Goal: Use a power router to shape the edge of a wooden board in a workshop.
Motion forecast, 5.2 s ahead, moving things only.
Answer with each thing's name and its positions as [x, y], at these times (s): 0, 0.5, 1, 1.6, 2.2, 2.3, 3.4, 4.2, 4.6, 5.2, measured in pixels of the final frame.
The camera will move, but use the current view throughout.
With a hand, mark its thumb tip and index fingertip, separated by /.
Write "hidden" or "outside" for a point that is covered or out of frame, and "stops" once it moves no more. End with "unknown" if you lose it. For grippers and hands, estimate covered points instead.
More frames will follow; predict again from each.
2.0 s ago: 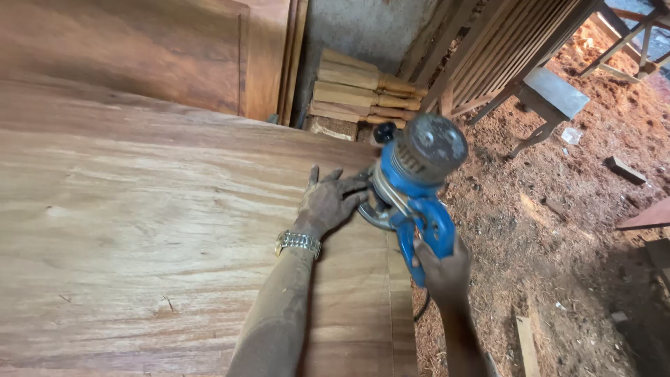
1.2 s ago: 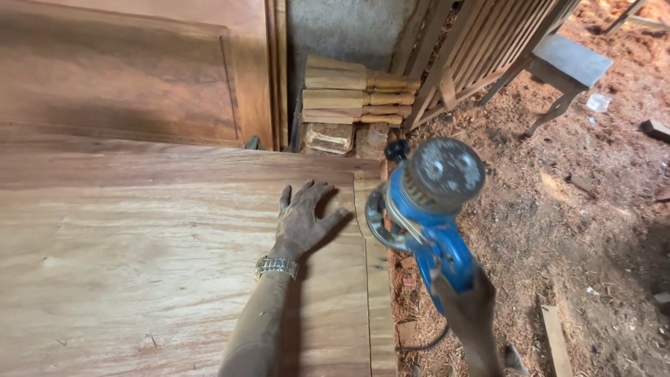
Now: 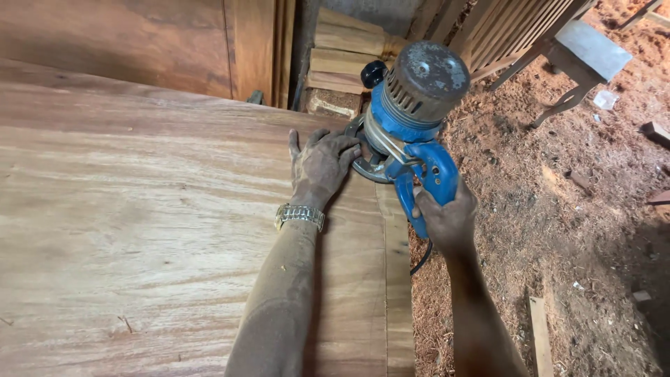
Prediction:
blue power router: [406, 118] [403, 118] [402, 119] [401, 120] [400, 120] [399, 120] [401, 128] [429, 192] [424, 183] [420, 177]
left hand: [358, 150]/[357, 145] [356, 150]/[355, 145] [355, 150]/[354, 145] [354, 150]/[353, 145] [353, 151]/[355, 149] [352, 152]/[353, 147] [355, 157]/[353, 149] [382, 218]/[370, 192] [371, 213]/[369, 201] [369, 210]/[366, 206]
right hand: [419, 190]/[423, 168] [417, 189]/[422, 174] [416, 188]/[422, 162] [413, 189]/[415, 160] [412, 189]/[418, 169] [412, 190]/[418, 170] [414, 198]/[419, 175] [445, 277]/[455, 268] [441, 263]/[451, 236] [437, 257]/[447, 233]

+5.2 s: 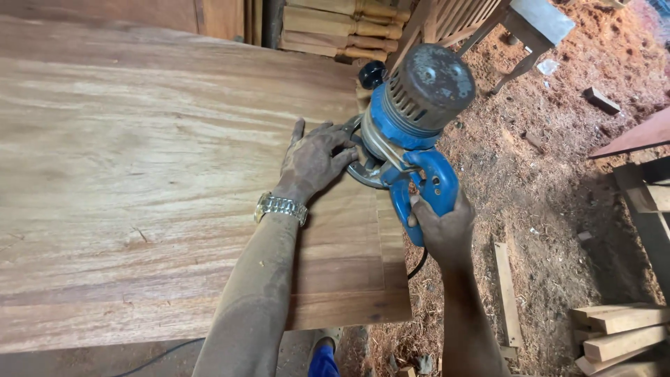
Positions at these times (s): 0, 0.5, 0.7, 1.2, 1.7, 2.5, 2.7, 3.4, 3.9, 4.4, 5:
left hand: [356, 155]/[353, 152] [355, 152]/[352, 144] [354, 152]/[352, 145] [353, 151]/[353, 143] [355, 155]/[352, 149] [352, 149]/[351, 143] [351, 149]/[350, 141] [351, 151]/[349, 143] [351, 148]/[350, 145] [352, 144]/[349, 139] [348, 142]/[347, 139]
right hand: [415, 195]/[424, 174] [418, 194]/[423, 170] [414, 191]/[419, 168] [410, 194]/[419, 181] [411, 199]/[420, 168] [410, 191]/[417, 180] [407, 190]/[415, 175] [407, 192]/[416, 169] [405, 189]/[413, 164] [405, 188]/[414, 157] [404, 184]/[411, 169]

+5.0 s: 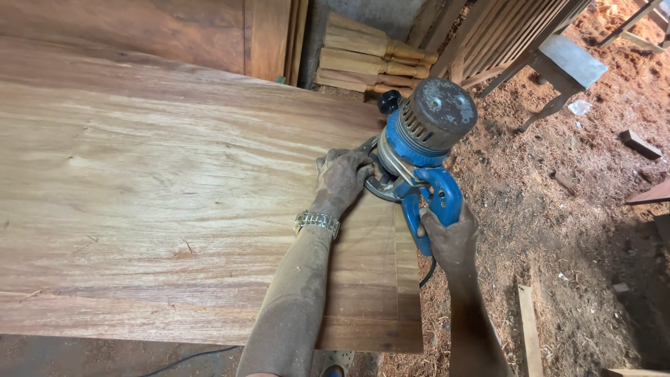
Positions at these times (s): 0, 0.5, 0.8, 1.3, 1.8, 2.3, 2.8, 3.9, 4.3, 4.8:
blue power router: [417, 147] [422, 147] [504, 174] [478, 177] [417, 155] [411, 147] [403, 137] stops
left hand: [373, 169]/[371, 167] [376, 167]/[367, 147] [358, 163]/[364, 146] [377, 173]/[373, 155] [374, 172]/[371, 158] [366, 168]/[367, 160] [367, 160]/[363, 159] stops
right hand: [424, 210]/[431, 196] [432, 210]/[437, 189] [503, 242]/[516, 212] [477, 241]/[491, 226] [429, 220]/[435, 205] [420, 208]/[430, 183] [413, 197]/[423, 183] [410, 196]/[420, 181] [410, 196]/[419, 179] [407, 197]/[416, 187]

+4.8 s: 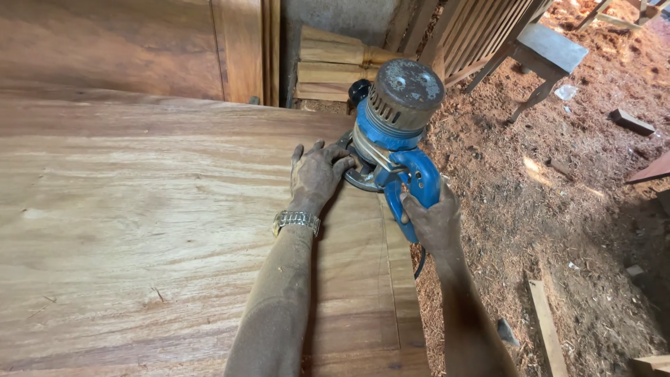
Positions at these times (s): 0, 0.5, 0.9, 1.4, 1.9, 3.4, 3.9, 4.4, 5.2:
blue power router: [388, 132] [387, 131] [388, 131] [389, 130] [389, 131] hidden hidden hidden [448, 253]
left hand: [354, 159]/[351, 159] [352, 159]/[349, 159] [353, 159]/[349, 157] [354, 157]/[350, 159] [352, 158]/[349, 157] [366, 196]/[374, 168] unknown

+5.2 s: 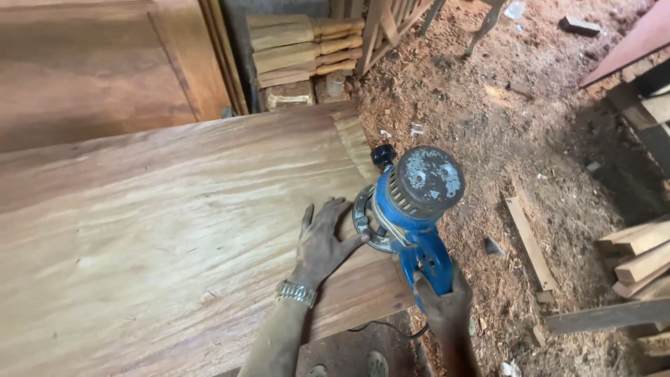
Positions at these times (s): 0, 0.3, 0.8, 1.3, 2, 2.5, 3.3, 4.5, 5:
blue power router: [408, 213] [399, 202] [392, 199] [392, 192] [386, 193] [388, 197] [391, 198] stops
left hand: [368, 239]/[349, 204] [360, 226]/[354, 206] [353, 225]/[352, 215] [348, 220]/[348, 211] [346, 217]/[347, 208] [347, 220]/[347, 210] [350, 223]/[348, 214] [350, 231]/[351, 222] [350, 228]/[350, 220]
right hand: [417, 275]/[429, 261] [410, 270]/[422, 254] [409, 264]/[420, 240] [408, 266]/[417, 251] [404, 264]/[411, 252] [406, 270]/[412, 253] [405, 272]/[413, 258] [411, 276]/[419, 266] [409, 274]/[418, 266]

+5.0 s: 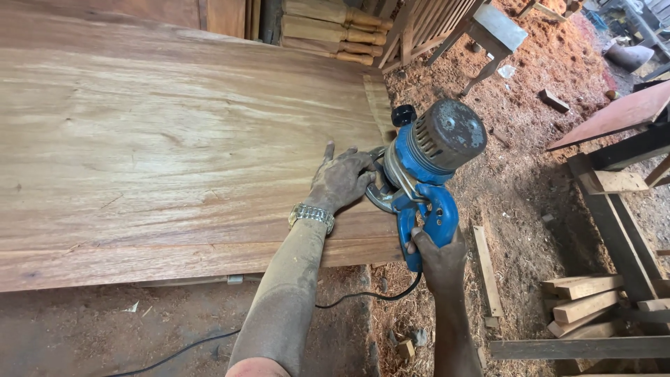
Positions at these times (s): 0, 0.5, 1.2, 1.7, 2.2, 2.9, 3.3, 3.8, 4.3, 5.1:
right hand: [416, 229]/[425, 225] [417, 228]/[424, 224] [416, 236]/[425, 231] [415, 231]/[423, 215] [415, 228]/[422, 222] [414, 233]/[420, 230] [415, 235]/[424, 221] [415, 233]/[427, 212] stops

